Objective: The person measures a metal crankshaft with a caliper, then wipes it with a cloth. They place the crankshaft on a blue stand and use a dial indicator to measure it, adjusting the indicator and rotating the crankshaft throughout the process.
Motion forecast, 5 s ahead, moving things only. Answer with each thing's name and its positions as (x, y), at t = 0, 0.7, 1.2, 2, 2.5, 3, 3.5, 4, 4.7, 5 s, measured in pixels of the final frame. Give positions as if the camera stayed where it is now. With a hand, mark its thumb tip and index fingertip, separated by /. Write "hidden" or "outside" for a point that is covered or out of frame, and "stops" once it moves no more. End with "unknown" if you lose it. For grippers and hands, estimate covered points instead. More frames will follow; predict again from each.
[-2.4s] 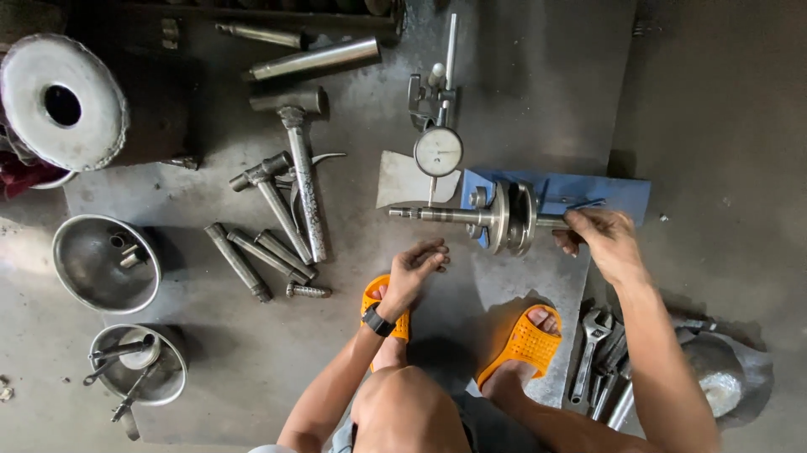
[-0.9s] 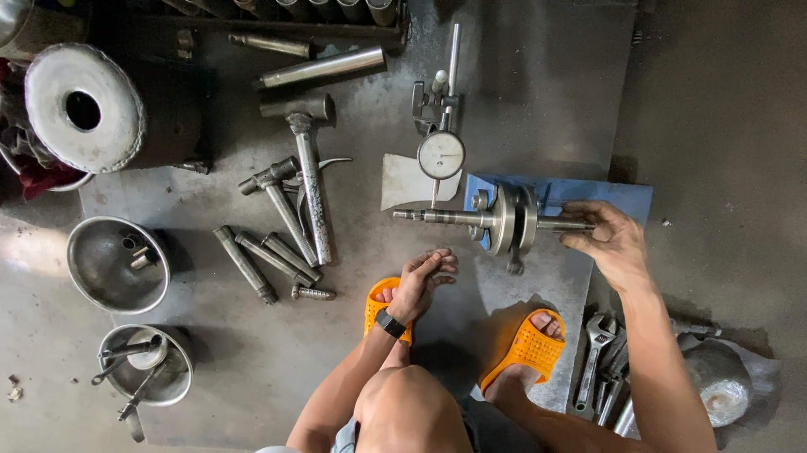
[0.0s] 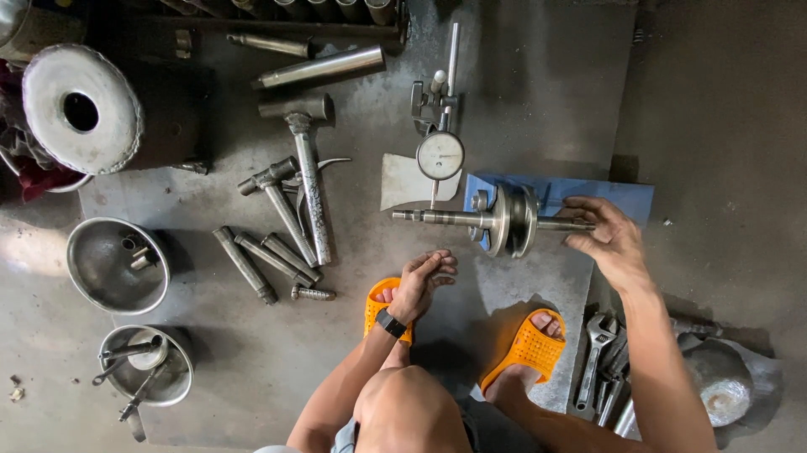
left hand: (439, 253)/(448, 253) (415, 150)/(394, 101) (420, 123)/(416, 73) (419, 127)/(413, 73) (421, 128)/(413, 74) (425, 126)/(412, 74) (419, 126)/(414, 74) (424, 126)/(413, 74) (421, 125)/(412, 75) (424, 165)/(397, 125)
right hand: (559, 235)/(566, 206) (579, 219)/(570, 207) (578, 217)/(563, 235) (564, 224)/(559, 234) (575, 223)/(567, 236) (565, 237)/(568, 221) (583, 215)/(569, 239) (579, 221)/(568, 220) (565, 234)/(565, 224) (565, 236)/(570, 206)

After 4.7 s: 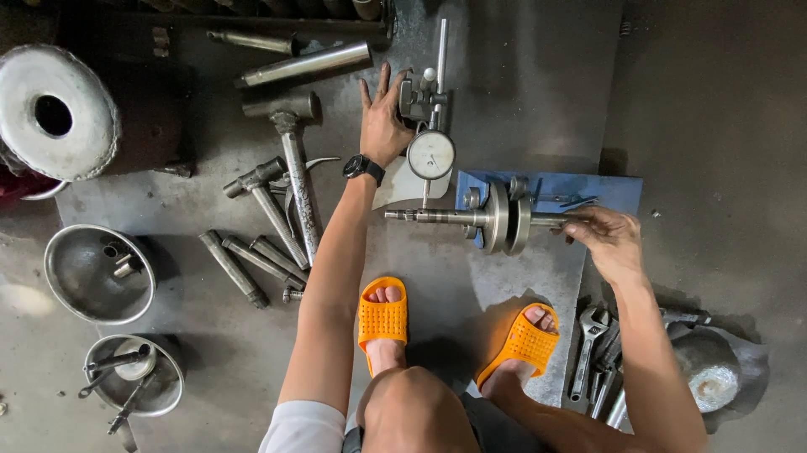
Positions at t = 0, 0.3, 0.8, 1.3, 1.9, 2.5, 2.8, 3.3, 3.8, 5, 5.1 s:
steel crankshaft with connecting rod: (506, 216) (507, 216) (506, 216) (548, 305) (687, 309) outside (793, 413) (646, 328) (519, 234) (509, 214) (509, 215)
left hand: (416, 122)/(406, 70) (421, 162)/(392, 122) (454, 219)/(452, 215) (457, 248)/(506, 252) (776, 319)/(763, 288) (599, 292)/(593, 267) (594, 309)/(600, 299) (572, 316)/(567, 304) (455, 240)/(461, 246) (459, 275)/(461, 264) (461, 274)/(462, 264)
right hand: (564, 229)/(564, 219) (566, 231)/(569, 201) (564, 219)/(563, 210) (571, 278)/(549, 267) (612, 322)/(672, 292) outside (761, 398)/outside (665, 367)/(692, 306) (561, 240)/(568, 232) (561, 216)/(558, 234) (558, 220)/(557, 225)

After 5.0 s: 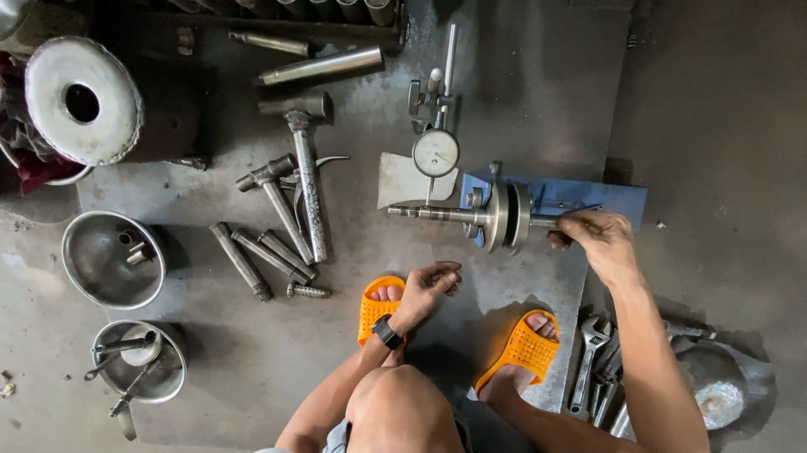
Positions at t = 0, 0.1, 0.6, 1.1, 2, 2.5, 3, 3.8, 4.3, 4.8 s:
steel crankshaft with connecting rod: (506, 215) (506, 217) (507, 220) (505, 220) (505, 218) (505, 218) (505, 218) (504, 220) (617, 303) outside
left hand: (457, 274)/(459, 265) (458, 274)/(461, 264) (456, 272)/(459, 264) (455, 270)/(459, 264) (454, 271)/(457, 265) (453, 271)/(456, 265) (453, 270)/(457, 264) (456, 224)/(453, 226) (678, 311)/(684, 271) (427, 222)/(442, 229)
right hand: (556, 219)/(553, 236) (553, 223)/(552, 228) (555, 237)/(562, 195) (573, 218)/(565, 232) (576, 214)/(559, 208) (581, 216)/(563, 227) (556, 230)/(562, 216) (553, 226)/(561, 217) (589, 308)/(580, 292) outside

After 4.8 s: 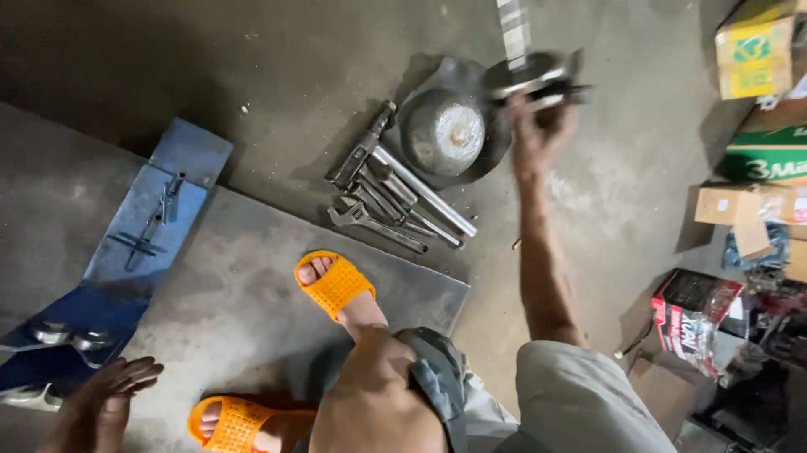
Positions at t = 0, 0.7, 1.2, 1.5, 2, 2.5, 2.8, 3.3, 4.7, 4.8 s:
steel crankshaft with connecting rod: (530, 81) (338, 187) (18, 408) (35, 383) (67, 347) (105, 317) (91, 330) (99, 322) (106, 318) (100, 322)
left hand: (86, 395)/(124, 363) (175, 352)/(162, 327) outside (13, 450)/(15, 442) (67, 397)/(71, 394) (166, 383)/(169, 366) (174, 374)/(178, 357) (180, 370)/(184, 353) stops
right hand: (511, 98)/(556, 72) (330, 217)/(326, 137) (84, 336)/(35, 342) (88, 324)/(54, 324) (97, 309)/(69, 298) (104, 271)/(133, 280) (102, 293)/(102, 283) (112, 281)/(123, 278) (126, 282)/(117, 266) (122, 285)/(104, 268)

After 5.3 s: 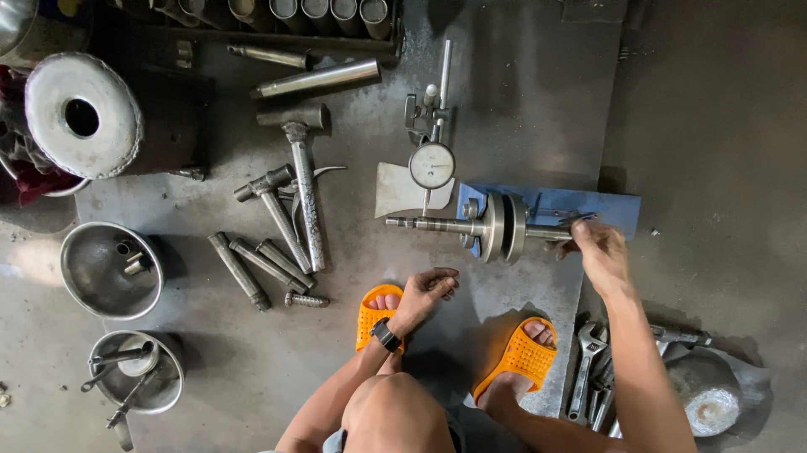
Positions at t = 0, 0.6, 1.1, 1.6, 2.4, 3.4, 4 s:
left hand: (454, 280)/(457, 272) (455, 280)/(457, 272) (454, 280)/(456, 273) (414, 231)/(416, 222) (413, 138)/(410, 87) stops
right hand: (574, 218)/(556, 240) (555, 239)/(561, 228) (572, 227)/(560, 211) (557, 236)/(560, 231) (578, 228)/(583, 254) (561, 228)/(553, 245) (568, 235)/(556, 220)

